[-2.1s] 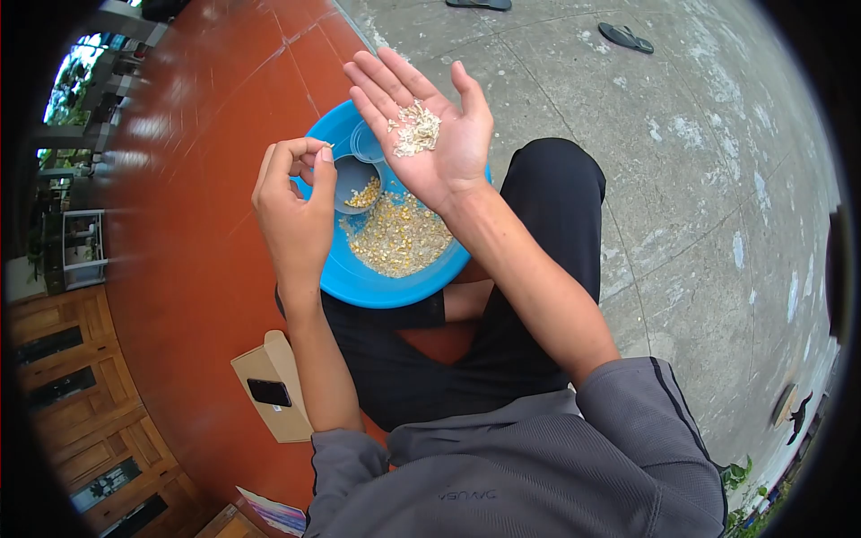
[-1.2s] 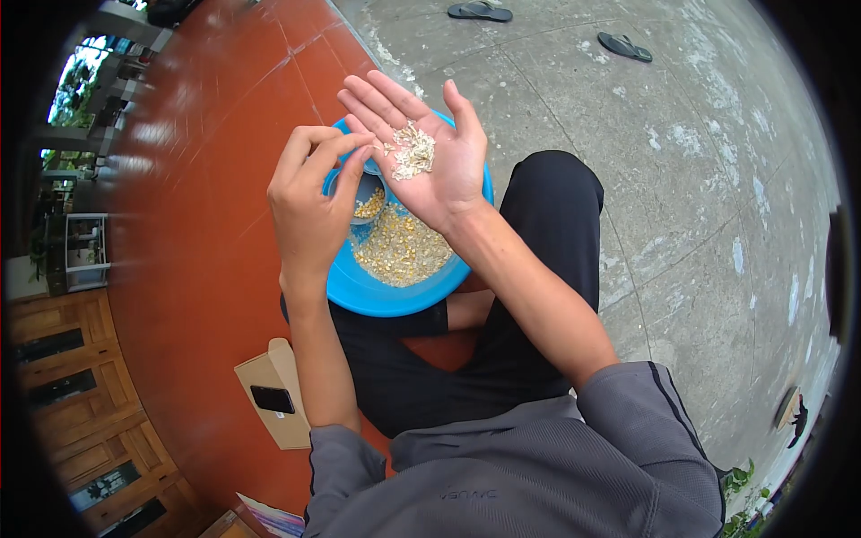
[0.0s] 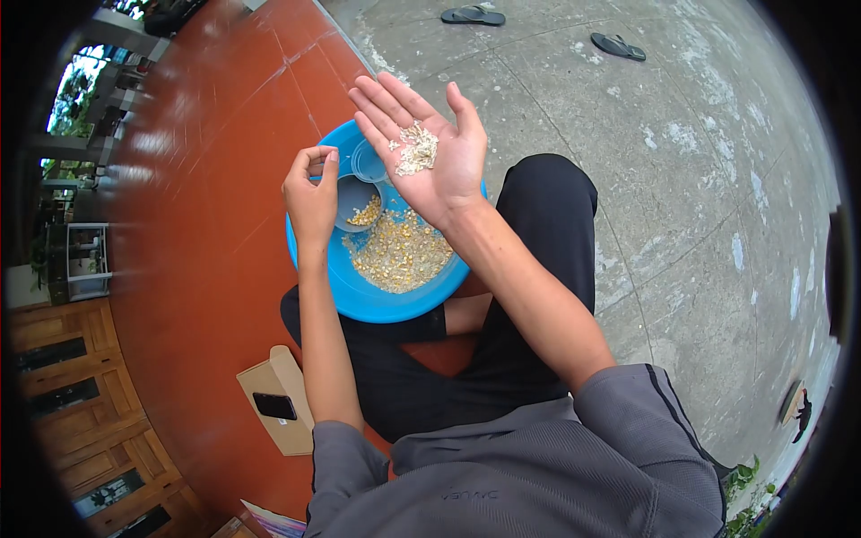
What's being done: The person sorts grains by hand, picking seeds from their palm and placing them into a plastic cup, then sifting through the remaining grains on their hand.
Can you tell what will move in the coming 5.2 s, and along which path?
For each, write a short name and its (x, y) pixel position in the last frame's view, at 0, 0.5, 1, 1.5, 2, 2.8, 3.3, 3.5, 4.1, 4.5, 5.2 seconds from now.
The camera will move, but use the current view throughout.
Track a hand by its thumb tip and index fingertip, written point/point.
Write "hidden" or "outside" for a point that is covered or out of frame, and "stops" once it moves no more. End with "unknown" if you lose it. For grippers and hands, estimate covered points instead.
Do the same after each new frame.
handful of pale grains: (416, 149) (406, 157) (392, 177) (394, 178) (395, 171) (394, 173) (423, 144) (420, 147) (410, 157) (408, 161) (404, 166)
left hand: (332, 152)/(333, 152) (320, 152)/(317, 150) (368, 162)/(378, 143) (378, 163)/(383, 149) (356, 162)/(364, 152) (352, 169)/(359, 153) (353, 144)/(353, 142) (346, 145)/(343, 144) (400, 176)/(395, 158) (394, 178)/(392, 163) (322, 141)/(322, 142)
right hand: (456, 82)/(379, 76) (441, 88)/(366, 84) (420, 99)/(339, 108) (421, 100)/(340, 109) (425, 98)/(351, 99) (424, 100)/(352, 101) (460, 80)/(390, 68) unknown

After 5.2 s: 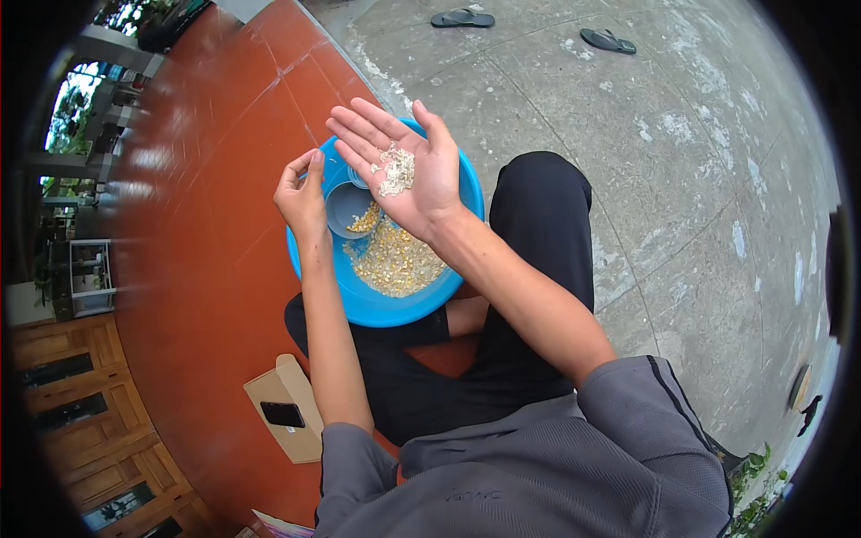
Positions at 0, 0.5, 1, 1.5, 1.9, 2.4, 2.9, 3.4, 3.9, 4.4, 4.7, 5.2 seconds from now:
left hand: (317, 150)/(317, 151) (379, 187)/(382, 168) (383, 184)/(387, 165) (377, 193)/(381, 173) (379, 193)/(384, 171) (384, 192)/(384, 151) (389, 197)/(388, 164) (386, 210)/(380, 186) (393, 209)/(387, 196) (391, 208)/(384, 199) (389, 204)/(382, 197) (373, 184)/(375, 175)
right hand: (419, 100)/(354, 101) (408, 106)/(343, 109) stops

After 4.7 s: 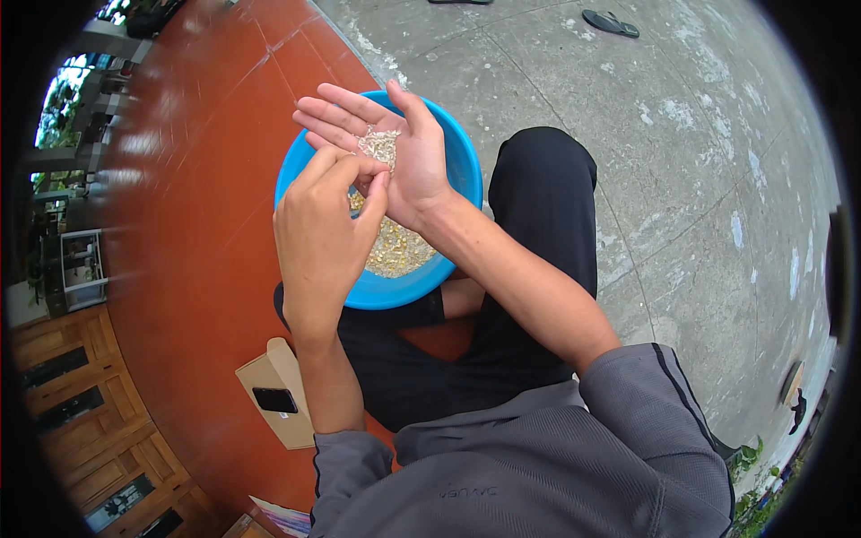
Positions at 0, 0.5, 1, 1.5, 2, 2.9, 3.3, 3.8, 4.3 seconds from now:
handful of pale grains: (379, 148) (381, 151) (407, 120) (414, 114) (402, 125) (394, 134) stops
left hand: (382, 179)/(374, 172) (364, 157)/(367, 148) (304, 131)/(314, 128) (323, 126)/(327, 128) (357, 136)/(350, 128) (381, 151)/(375, 141) (381, 154)/(375, 142) (374, 149)/(371, 147) (384, 141)/(376, 131)
right hand: (397, 76)/(321, 89) (400, 74)/(325, 84) (442, 49)/(364, 46) (451, 48)/(374, 41) (433, 53)/(357, 52) (420, 58)/(341, 62) (417, 61)/(338, 66) stops

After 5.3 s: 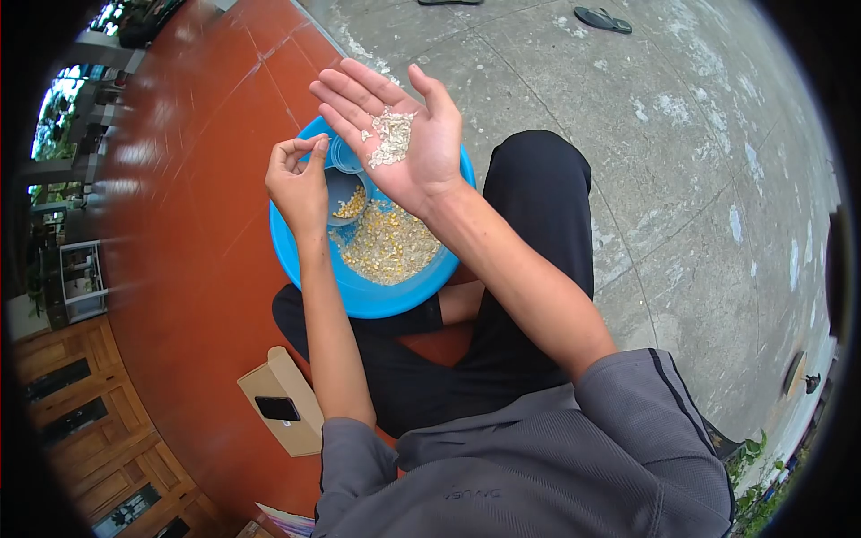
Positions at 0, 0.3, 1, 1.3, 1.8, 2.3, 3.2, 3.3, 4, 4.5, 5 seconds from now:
handful of pale grains: (391, 137) (391, 136) (388, 139) (379, 144) (381, 139) (387, 149) (385, 152) stops
left hand: (321, 138)/(313, 145) (320, 134)/(314, 129) (312, 132)/(303, 136) (325, 142)/(316, 131) (382, 189)/(394, 147) (371, 202)/(382, 172) (371, 191)/(371, 179) (369, 189)/(367, 177) (373, 177)/(376, 164) (370, 185)/(373, 174) (371, 192)/(365, 180)
right hand: (420, 63)/(345, 63) (420, 60)/(345, 61) (414, 64)/(341, 66) (415, 63)/(329, 71) (427, 65)/(333, 65) (431, 65)/(338, 60) (427, 66)/(335, 66) (425, 66)/(335, 66) (419, 69)/(331, 71) stops

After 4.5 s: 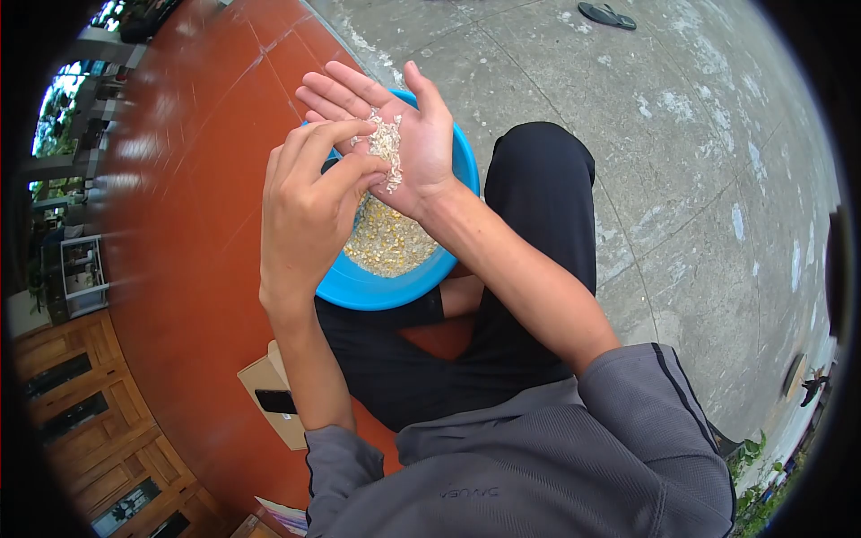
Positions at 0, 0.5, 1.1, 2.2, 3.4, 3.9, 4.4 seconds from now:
left hand: (372, 174)/(375, 163) (373, 181)/(367, 169) (362, 168)/(346, 163) (388, 176)/(388, 151) (362, 173)/(369, 162) (363, 175)/(357, 168) (335, 136)/(331, 132)
right hand: (417, 62)/(330, 66) (415, 60)/(330, 65) (412, 59)/(331, 65) (412, 63)/(329, 69) (408, 64)/(328, 71) (407, 64)/(327, 71) (427, 52)/(346, 52)

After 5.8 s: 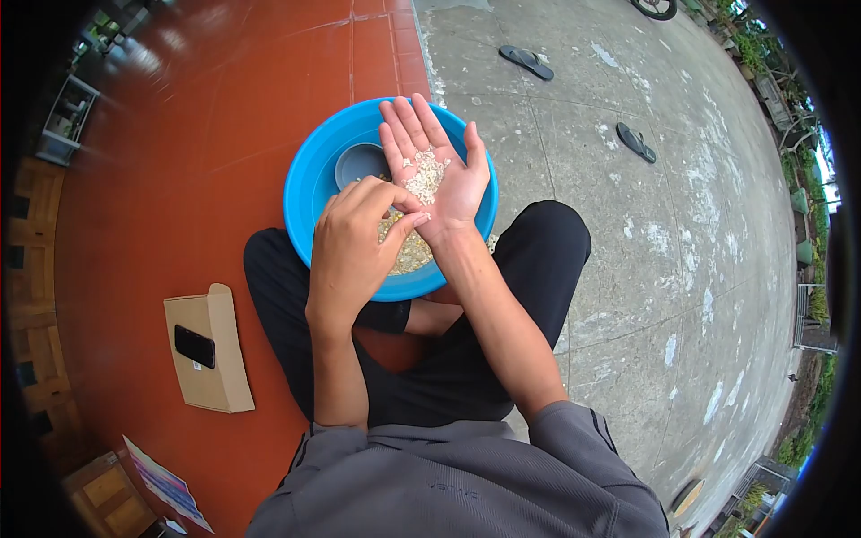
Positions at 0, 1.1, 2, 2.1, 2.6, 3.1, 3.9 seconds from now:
left hand: (416, 218)/(413, 200) (383, 202)/(376, 198) (424, 185)/(427, 168) (422, 190)/(426, 172) (405, 206)/(413, 186) (400, 206)/(407, 186) (397, 215)/(391, 204)
right hand: (477, 121)/(411, 97) (483, 117)/(420, 91) (488, 117)/(427, 89) (483, 118)/(421, 92) (461, 122)/(393, 104) stops

